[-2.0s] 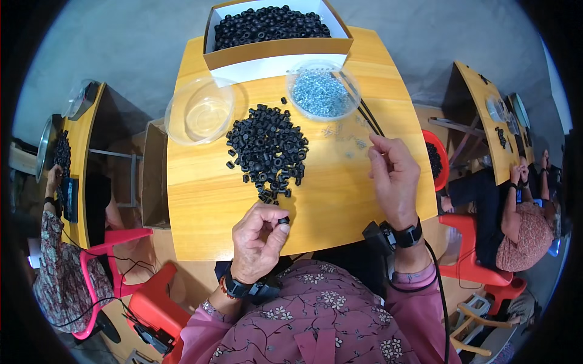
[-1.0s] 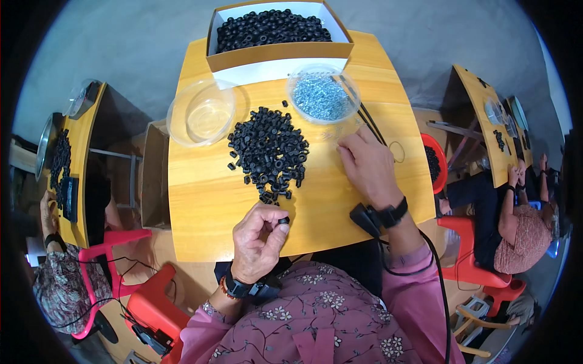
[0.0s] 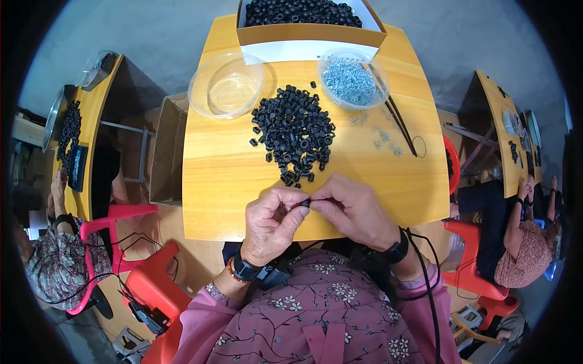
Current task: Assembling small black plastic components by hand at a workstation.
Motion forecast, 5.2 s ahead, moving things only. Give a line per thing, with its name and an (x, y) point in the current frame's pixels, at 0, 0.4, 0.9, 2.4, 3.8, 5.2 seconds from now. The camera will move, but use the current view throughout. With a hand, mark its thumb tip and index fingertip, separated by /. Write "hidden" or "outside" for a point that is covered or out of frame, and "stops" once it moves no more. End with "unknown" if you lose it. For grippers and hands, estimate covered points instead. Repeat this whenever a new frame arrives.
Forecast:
black plastic barrel housing: (306, 203) (299, 199) (293, 193) (298, 195) stops
small black plastic plunger: hidden hidden (311, 177) (308, 197) (307, 188) hidden
left hand: (306, 209)/(303, 199) (299, 206)/(297, 193) (293, 200)/(290, 189) (298, 201)/(296, 190) stops
right hand: (319, 205)/(320, 199) (315, 210)/(309, 199) (317, 182)/(319, 172) (312, 204)/(307, 191) (311, 196)/(305, 184) (312, 202)/(302, 189)

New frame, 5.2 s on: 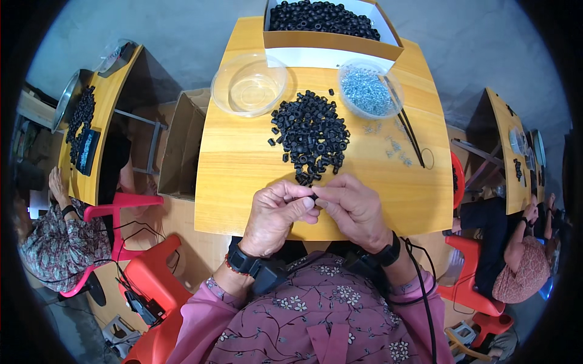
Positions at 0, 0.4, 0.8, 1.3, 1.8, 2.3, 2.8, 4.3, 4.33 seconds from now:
left hand: (307, 200)/(309, 192) (304, 196)/(307, 193) (308, 196)/(310, 193) (307, 194)/(301, 189) (307, 192)/(309, 194) (317, 207)/(322, 213) (311, 201)/(317, 206) (310, 196)/(314, 197) (310, 195)/(314, 197)
right hand: (324, 203)/(316, 189) (319, 211)/(316, 187) (310, 216)/(316, 194) (308, 214)/(318, 199) (310, 217)/(319, 198) (311, 225)/(320, 203) (316, 217)/(320, 197) (316, 213)/(322, 186) (316, 213)/(322, 186)

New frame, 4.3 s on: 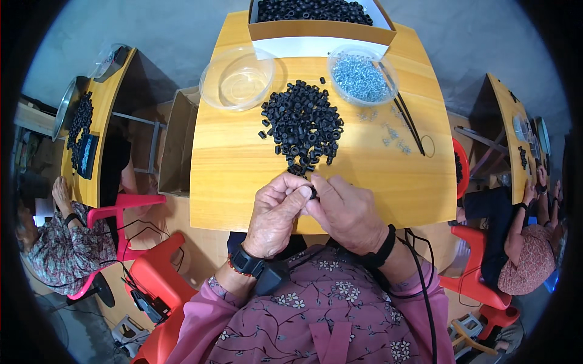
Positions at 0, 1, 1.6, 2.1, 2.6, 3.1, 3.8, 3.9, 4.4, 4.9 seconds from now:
black plastic barrel housing: (312, 193) (310, 192) (314, 191) (311, 192) (293, 186) (164, 157) hidden hidden hidden hidden
black plastic barrel housing: hidden hidden hidden hidden hidden (310, 160) (330, 167) (321, 185) (318, 196) (322, 200)
left hand: (303, 188)/(307, 190) (303, 188)/(305, 190) (299, 185)/(304, 188) (306, 192)/(313, 199) (284, 183)/(293, 187) (162, 163)/(164, 156) (293, 186)/(288, 176) (309, 196)/(306, 176) (322, 204)/(317, 194) (326, 207)/(321, 196)
right hand: (310, 206)/(315, 178) (305, 207)/(310, 182) (308, 203)/(320, 190) (306, 209)/(325, 200) (312, 205)/(326, 180) (312, 168)/(317, 159) (331, 173)/(338, 172) (326, 189)/(332, 189) (373, 165)/(375, 158) (367, 131)/(366, 122)

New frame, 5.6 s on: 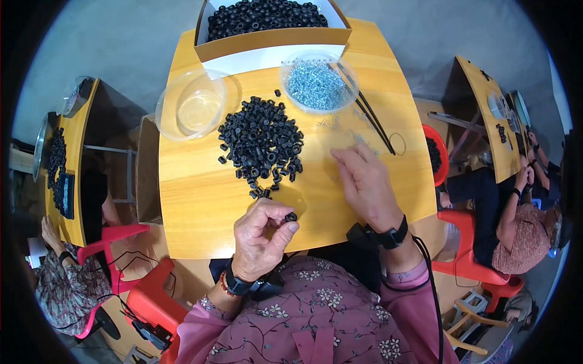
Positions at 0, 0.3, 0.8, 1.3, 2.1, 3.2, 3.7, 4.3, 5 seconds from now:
black plastic barrel housing: (291, 217) (291, 215) (281, 210) (283, 212) (279, 213) (251, 203) (288, 217) stops
small black plastic plunger: hidden hidden hidden hidden hidden (290, 202) (301, 213) (292, 213) hidden
tiny metal spring: hidden hidden (287, 204) hidden hidden (251, 202) (289, 216) hidden hidden
left hand: (294, 224)/(288, 214) (294, 222)/(288, 212) (286, 219)/(280, 205) (289, 220)/(279, 205) (284, 221)/(276, 206) (254, 208)/(245, 198) (288, 222)/(280, 210) stops
right hand: (343, 168)/(338, 156) (339, 188)/(338, 182) (304, 210)/(297, 200) (293, 217)/(287, 209) (298, 222)/(285, 214) (295, 209)/(293, 199) (310, 218)/(303, 207) (303, 216)/(299, 209) (301, 218)/(292, 215)

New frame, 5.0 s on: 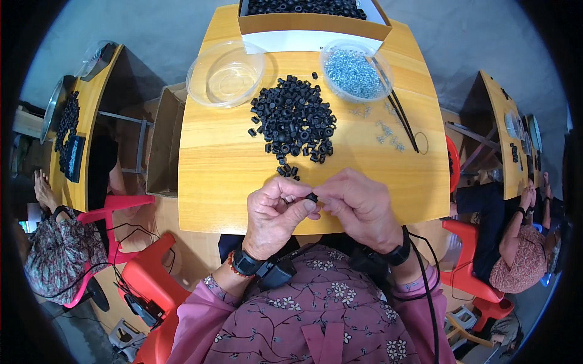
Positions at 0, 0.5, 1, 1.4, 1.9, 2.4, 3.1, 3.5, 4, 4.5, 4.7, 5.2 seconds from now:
black plastic barrel housing: (312, 197) (311, 195) (309, 194) (308, 193) (315, 192) (313, 193) (314, 193) (144, 163) hidden hidden hidden hidden
black plastic barrel housing: hidden hidden hidden hidden hidden hidden hidden hidden hidden (294, 164) (296, 164) (338, 171)
left hand: (310, 203)/(308, 194) (311, 199)/(310, 189) (307, 197)/(310, 193) (302, 190)/(304, 186) (304, 188)/(305, 176) (312, 199)/(311, 197) (314, 198)/(314, 195) (137, 169)/(158, 156) (192, 162)/(189, 149) (288, 192)/(279, 163) (288, 186)/(280, 161) (290, 179)/(283, 162)
right hand: (327, 200)/(319, 194) (327, 194)/(319, 188) (325, 204)/(314, 191) (306, 210)/(309, 172) (313, 204)/(317, 178) (309, 207)/(316, 186) (307, 208)/(317, 193) (331, 194)/(339, 170) (307, 169)/(301, 157) (299, 171)/(301, 159) (297, 171)/(302, 162) (337, 181)/(340, 165)

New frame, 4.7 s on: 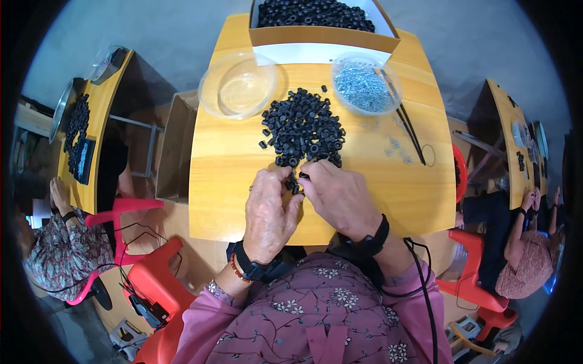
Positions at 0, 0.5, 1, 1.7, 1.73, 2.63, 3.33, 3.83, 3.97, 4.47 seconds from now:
black plastic barrel housing: (304, 176) (345, 184) (315, 202) (317, 207) (317, 206) (305, 194) (311, 198) (281, 192) (271, 190) (282, 190)
tiny metal spring: hidden hidden hidden hidden hidden hidden (312, 197) (282, 191) (272, 188) (283, 188)
left hand: (295, 197)/(288, 173) (298, 191)/(292, 174) (320, 208)/(316, 199) (316, 213)/(316, 205) (316, 213)/(315, 204) (302, 200)/(302, 189) (308, 203)/(308, 191) (282, 196)/(279, 187) (268, 192)/(266, 186) (280, 193)/(276, 185)
right hand: (304, 182)/(309, 175) (343, 193)/(347, 178) (335, 196)/(331, 189) (370, 145)/(371, 142) (368, 147)/(370, 146) (320, 201)/(318, 193) (329, 211)/(320, 188) (341, 187)/(336, 174) (336, 187)/(333, 175) (319, 194)/(318, 185)

